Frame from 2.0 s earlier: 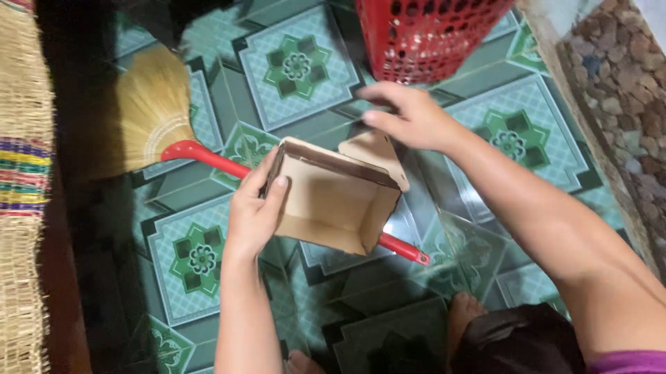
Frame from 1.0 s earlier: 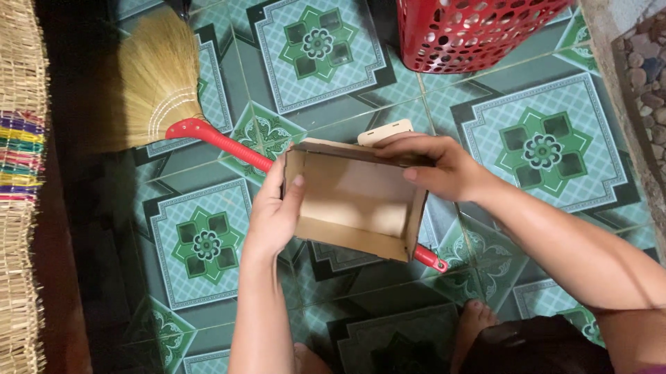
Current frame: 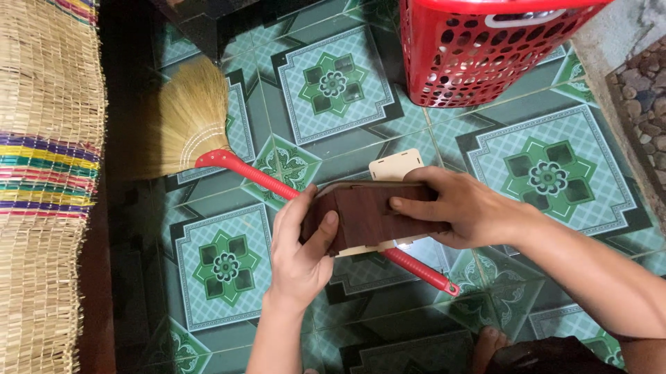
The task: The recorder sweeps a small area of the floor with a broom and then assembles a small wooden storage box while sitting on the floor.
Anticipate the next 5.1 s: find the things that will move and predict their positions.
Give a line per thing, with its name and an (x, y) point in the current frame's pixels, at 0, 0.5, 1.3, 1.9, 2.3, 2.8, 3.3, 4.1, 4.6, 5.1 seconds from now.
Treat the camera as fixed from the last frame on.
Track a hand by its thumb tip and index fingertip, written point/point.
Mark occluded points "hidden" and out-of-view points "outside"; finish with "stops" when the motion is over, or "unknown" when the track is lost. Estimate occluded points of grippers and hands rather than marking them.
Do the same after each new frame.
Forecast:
open wooden box body: (369, 215) (348, 197) (297, 196) (302, 200) (312, 204) (332, 206) (334, 202) (315, 200) (337, 222) (345, 231)
wooden panel with white label: (399, 168) (399, 168) (399, 168) (392, 164) (450, 179) (475, 191) (446, 191) outside outside outside
left hand: (332, 226)/(335, 211) (302, 227)/(244, 161) (263, 201)/(234, 183) (277, 205)/(247, 181) (277, 196)/(254, 170) (275, 188)/(270, 163) (261, 211)/(272, 180) (326, 241)/(273, 222) (367, 288)/(297, 260) (369, 294)/(310, 275)
right hand: (431, 230)/(394, 208) (407, 208)/(374, 164) (367, 193)/(376, 167) (383, 195)/(395, 168) (474, 157)/(466, 158) (484, 180)/(486, 180) (470, 145)/(455, 137) (408, 195)/(398, 172) (426, 194)/(422, 178) (431, 195)/(429, 186)

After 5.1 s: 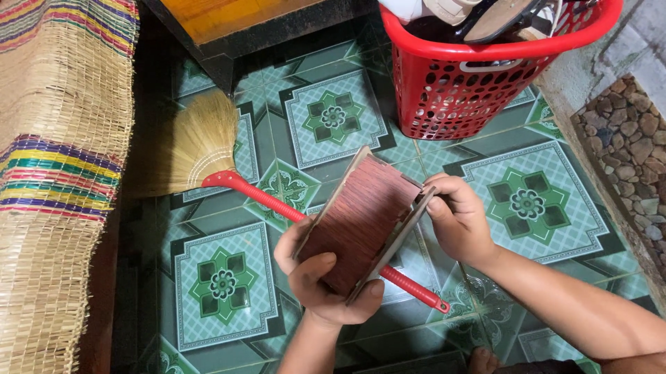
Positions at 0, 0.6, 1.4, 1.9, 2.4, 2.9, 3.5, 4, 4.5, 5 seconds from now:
open wooden box body: (356, 220) (371, 249) (367, 223) (375, 219) (378, 210) (387, 209) (390, 204) (397, 199) stops
wooden panel with white label: (393, 245) (405, 270) (401, 266) (402, 268) (402, 259) (413, 259) (414, 258) (415, 252) (428, 255) (420, 259)
left hand: (376, 279)/(326, 255) (387, 282)/(342, 277) (355, 275)/(339, 243) (348, 264)/(334, 226) (356, 248)/(340, 217) (377, 244)/(357, 215) (379, 235)/(360, 208) (375, 227)/(367, 199) (352, 232)/(376, 199) (361, 236)/(369, 204)
right hand: (428, 203)/(425, 195) (436, 225)/(439, 207) (433, 215)/(439, 199) (435, 216)/(437, 201) (424, 198)/(429, 190) (436, 188)/(417, 169) (435, 187)/(415, 182) (458, 181)/(433, 167) (471, 178)/(439, 160) (461, 188)/(426, 163)

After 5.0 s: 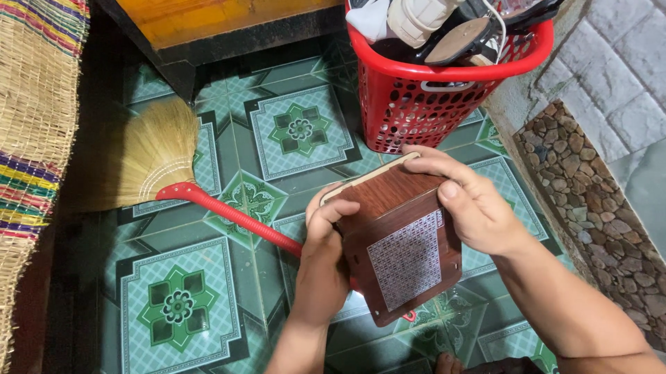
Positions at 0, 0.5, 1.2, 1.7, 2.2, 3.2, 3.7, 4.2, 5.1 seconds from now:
open wooden box body: (385, 201) (379, 207) (381, 198) (383, 183) (390, 186) (382, 158) (360, 210) stops
wooden panel with white label: (406, 258) (401, 263) (399, 252) (393, 241) (394, 246) (416, 182) (388, 231) (392, 230) (389, 240)
left hand: (349, 235)/(357, 204) (332, 222)/(337, 208) (358, 218)/(336, 198) (332, 223)/(325, 203) (350, 223)/(341, 237) (388, 233)/(327, 186) (369, 236)/(343, 193) (339, 217)/(348, 195) (328, 230)/(336, 210)
right hand: (445, 189)/(411, 167) (427, 191)/(399, 171) (433, 183)/(412, 176) (442, 175)/(422, 164) (454, 180)/(428, 160) (488, 139)/(446, 129) (401, 290)/(384, 186) (392, 278)/(372, 210) (404, 303)/(367, 234)

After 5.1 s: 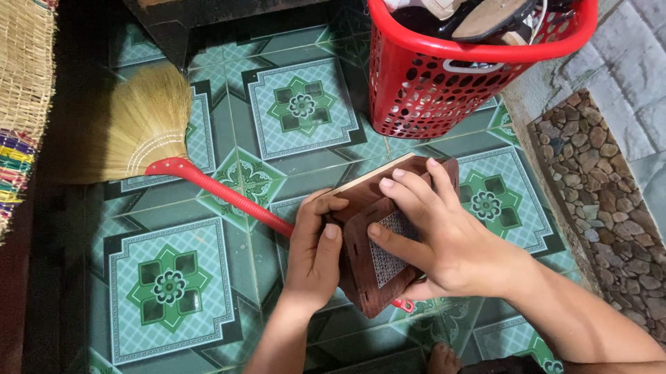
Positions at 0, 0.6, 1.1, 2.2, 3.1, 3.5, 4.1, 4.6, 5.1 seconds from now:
open wooden box body: (366, 206) (376, 229) (382, 236) (379, 213) (389, 208) (386, 207) (369, 223) (370, 222) (390, 233)
wooden panel with white label: (398, 239) (365, 209) (371, 186) (377, 179) (397, 254) (398, 254) (410, 265) (414, 264) (407, 274)
left hand: (333, 225)/(342, 203) (377, 273)/(358, 230) (411, 309)/(375, 239) (392, 258)/(367, 231) (371, 247)/(368, 221) (355, 234)/(362, 213) (367, 278)/(377, 219) (369, 259)/(378, 212) (395, 298)/(407, 246)
right hand: (409, 305)/(375, 232) (407, 272)/(387, 176) (403, 276)/(389, 201) (390, 252)/(423, 175) (408, 260)/(420, 166) (413, 241)/(407, 170) (423, 226)/(405, 179) (430, 218)/(430, 204) (460, 247)/(460, 235)

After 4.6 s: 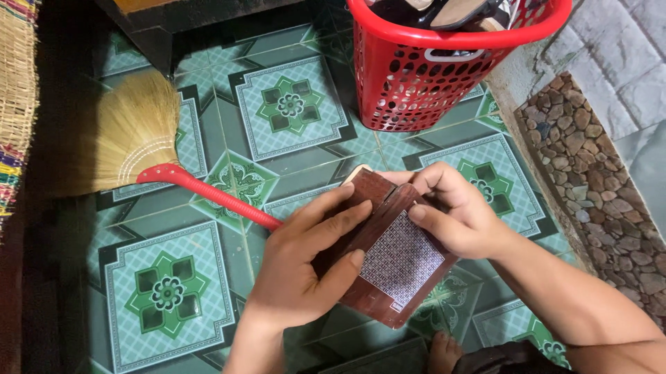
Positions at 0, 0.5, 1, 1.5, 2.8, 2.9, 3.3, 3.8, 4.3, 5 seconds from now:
open wooden box body: (356, 218) (375, 228) (383, 234) (349, 215) (355, 220) (356, 218) (366, 221) (354, 235) (356, 232) (365, 255)
wooden panel with white label: (401, 257) (394, 267) (405, 268) (392, 246) (402, 214) (407, 213) (434, 207) (440, 268) (450, 266) (419, 253)
left hand: (355, 255)/(361, 207) (383, 291)/(390, 239) (394, 318)/(394, 243) (343, 223)/(334, 190) (365, 271)/(317, 181) (366, 272)/(316, 180) (370, 268)/(326, 178) (359, 260)/(331, 178) (353, 270)/(332, 186) (322, 236)/(349, 193)
right hand: (415, 211)/(414, 197) (444, 238)/(444, 225) (431, 235)/(438, 213) (390, 214)/(390, 173) (406, 274)/(392, 160) (423, 282)/(401, 158) (467, 288)/(427, 145) (508, 363)/(424, 207) outside/(410, 214) (444, 342)/(422, 194)

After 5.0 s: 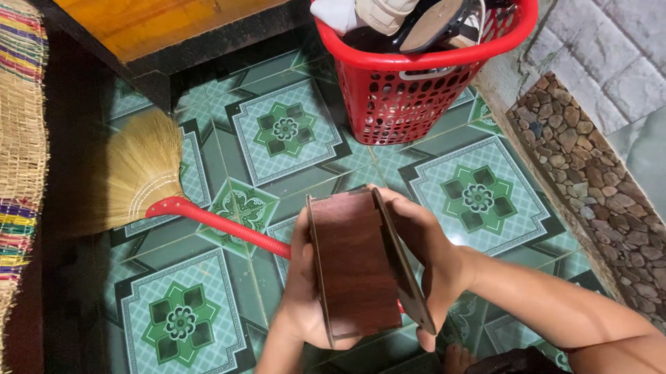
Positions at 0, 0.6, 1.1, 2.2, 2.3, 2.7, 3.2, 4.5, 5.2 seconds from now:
open wooden box body: (352, 265) (376, 270) (378, 276) (371, 276) (371, 276) (354, 263) (340, 242) (356, 206) (348, 216)
wooden panel with white label: (402, 260) (421, 262) (426, 267) (411, 262) (410, 263) (392, 257) (383, 250) (374, 251) (359, 240)
left hand: (303, 250)/(336, 204) (392, 344)/(325, 255) (389, 356)/(328, 255) (389, 318)/(309, 251) (388, 316)/(314, 247) (383, 330)/(321, 220) (360, 355)/(294, 221) (319, 210)/(310, 184) (297, 196)/(295, 183)
right hand: (435, 349)/(398, 201) (443, 354)/(406, 209) (444, 357)/(408, 214) (429, 357)/(399, 213) (429, 357)/(394, 216) (422, 361)/(383, 209) (365, 329)/(387, 205) (404, 193)/(390, 166) (383, 182)/(372, 163)

